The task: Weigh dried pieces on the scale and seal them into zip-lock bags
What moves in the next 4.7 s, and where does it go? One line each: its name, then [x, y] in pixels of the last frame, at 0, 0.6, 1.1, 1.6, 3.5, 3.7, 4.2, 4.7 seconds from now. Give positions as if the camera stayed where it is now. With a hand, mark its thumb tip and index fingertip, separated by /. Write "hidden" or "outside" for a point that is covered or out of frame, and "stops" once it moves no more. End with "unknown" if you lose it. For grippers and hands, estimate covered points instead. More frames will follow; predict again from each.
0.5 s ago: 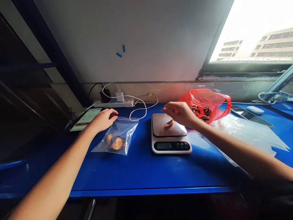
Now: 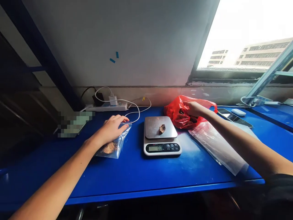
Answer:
bunch of dark dried pieces: hidden [196, 108] [176, 121] [164, 124] stops
clear zip-lock bag: hidden hidden hidden hidden [226, 132] [227, 132] [248, 114] [170, 164]
left hand: [128, 126]/[129, 123] [128, 128]/[128, 127] [128, 129]/[128, 128] [128, 129]/[128, 128] [124, 131]/[126, 124] [124, 132]/[126, 124] [130, 128]/[132, 123] [148, 145]/[149, 146]
right hand: [187, 109]/[184, 110] [198, 102]/[193, 106] [176, 116]/[175, 123] [167, 116]/[171, 123] [216, 120]/[218, 123] [220, 119]/[220, 119] [234, 94]/[236, 86] [169, 138]/[161, 128]

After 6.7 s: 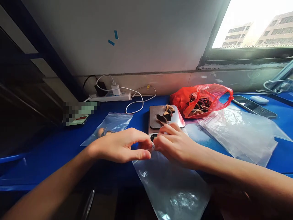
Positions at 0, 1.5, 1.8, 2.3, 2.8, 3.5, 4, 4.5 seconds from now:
curved brown dried piece: [161, 119] [161, 119] [161, 119] [160, 116] [157, 118] [149, 126] [142, 139] [141, 140]
bunch of dark dried pieces: [169, 112] [169, 112] [169, 112] [165, 111] [161, 110] hidden hidden hidden
clear zip-lock bag: [173, 183] [154, 152] [150, 149] [144, 131] [145, 124] [144, 120] [148, 139] [149, 140]
left hand: [152, 156]/[147, 157] [156, 178]/[172, 133] [159, 162]/[171, 127] [148, 142]/[154, 114] [153, 135]/[149, 107] [153, 134]/[143, 102] [151, 156]/[143, 117] [152, 151]/[141, 122]

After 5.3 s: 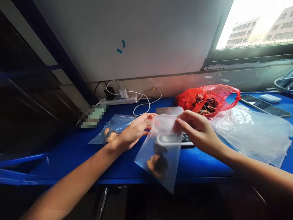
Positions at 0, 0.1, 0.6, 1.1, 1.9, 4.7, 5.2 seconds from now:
curved brown dried piece: [158, 167] [162, 161] [167, 163] [168, 163] [166, 172] hidden hidden
bunch of dark dried pieces: [159, 160] [163, 151] [168, 153] [169, 154] [164, 159] [120, 127] hidden
clear zip-lock bag: [161, 150] [165, 143] [169, 143] [169, 142] [166, 149] [121, 124] [121, 124]
left hand: [155, 115]/[159, 118] [158, 120]/[159, 124] [161, 139]/[160, 141] [162, 137]/[161, 141] [154, 118]/[150, 124] [115, 104]/[106, 96] [128, 114]/[126, 105]
right hand: [176, 120]/[179, 127] [179, 115]/[181, 122] [179, 113]/[181, 120] [178, 114]/[180, 120] [178, 118]/[177, 116] [212, 97]/[208, 98] unknown

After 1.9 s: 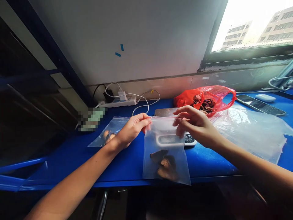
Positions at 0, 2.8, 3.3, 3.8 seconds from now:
bunch of dark dried pieces: [164, 160] [119, 129] hidden hidden
clear zip-lock bag: [166, 150] [122, 126] stops
left hand: [153, 120]/[150, 126] [114, 107]/[106, 98] [128, 116]/[126, 107] [131, 120]/[131, 111]
right hand: [176, 119]/[176, 117] [210, 97]/[206, 98] unknown

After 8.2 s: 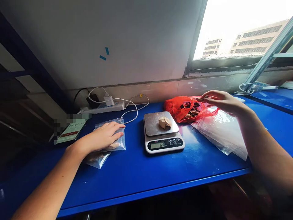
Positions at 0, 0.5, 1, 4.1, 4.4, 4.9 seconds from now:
brown dried piece: hidden [196, 106] [179, 111] [169, 122] stops
clear zip-lock bag: hidden hidden hidden [237, 118] [237, 122] [223, 119]
left hand: [123, 133]/[125, 127] [123, 133]/[125, 128] [124, 133]/[125, 128] [125, 129]/[126, 124] [129, 126]/[130, 121] [125, 125]/[129, 120]
right hand: [202, 100]/[201, 101] [198, 102]/[199, 101] [177, 111]/[174, 108] [223, 108]/[224, 105] [234, 110]/[250, 110] unknown

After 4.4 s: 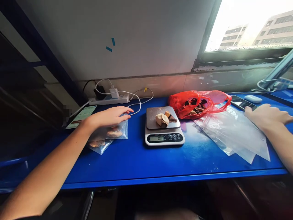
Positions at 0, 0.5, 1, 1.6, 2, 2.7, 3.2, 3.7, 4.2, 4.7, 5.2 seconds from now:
clear zip-lock bag: [247, 122] [231, 118] [202, 111] [175, 133] [166, 173] [180, 184] [184, 182] [180, 172] [171, 178] [139, 160] [140, 182]
left hand: [130, 117]/[133, 113] [127, 116]/[131, 111] [145, 126]/[152, 122] [150, 131]/[150, 137] [154, 148]/[148, 152] [153, 147]/[150, 149] [151, 166]/[160, 150] [154, 169]/[160, 148] [149, 177]/[136, 173] [144, 159]/[157, 131] outside/[175, 144]

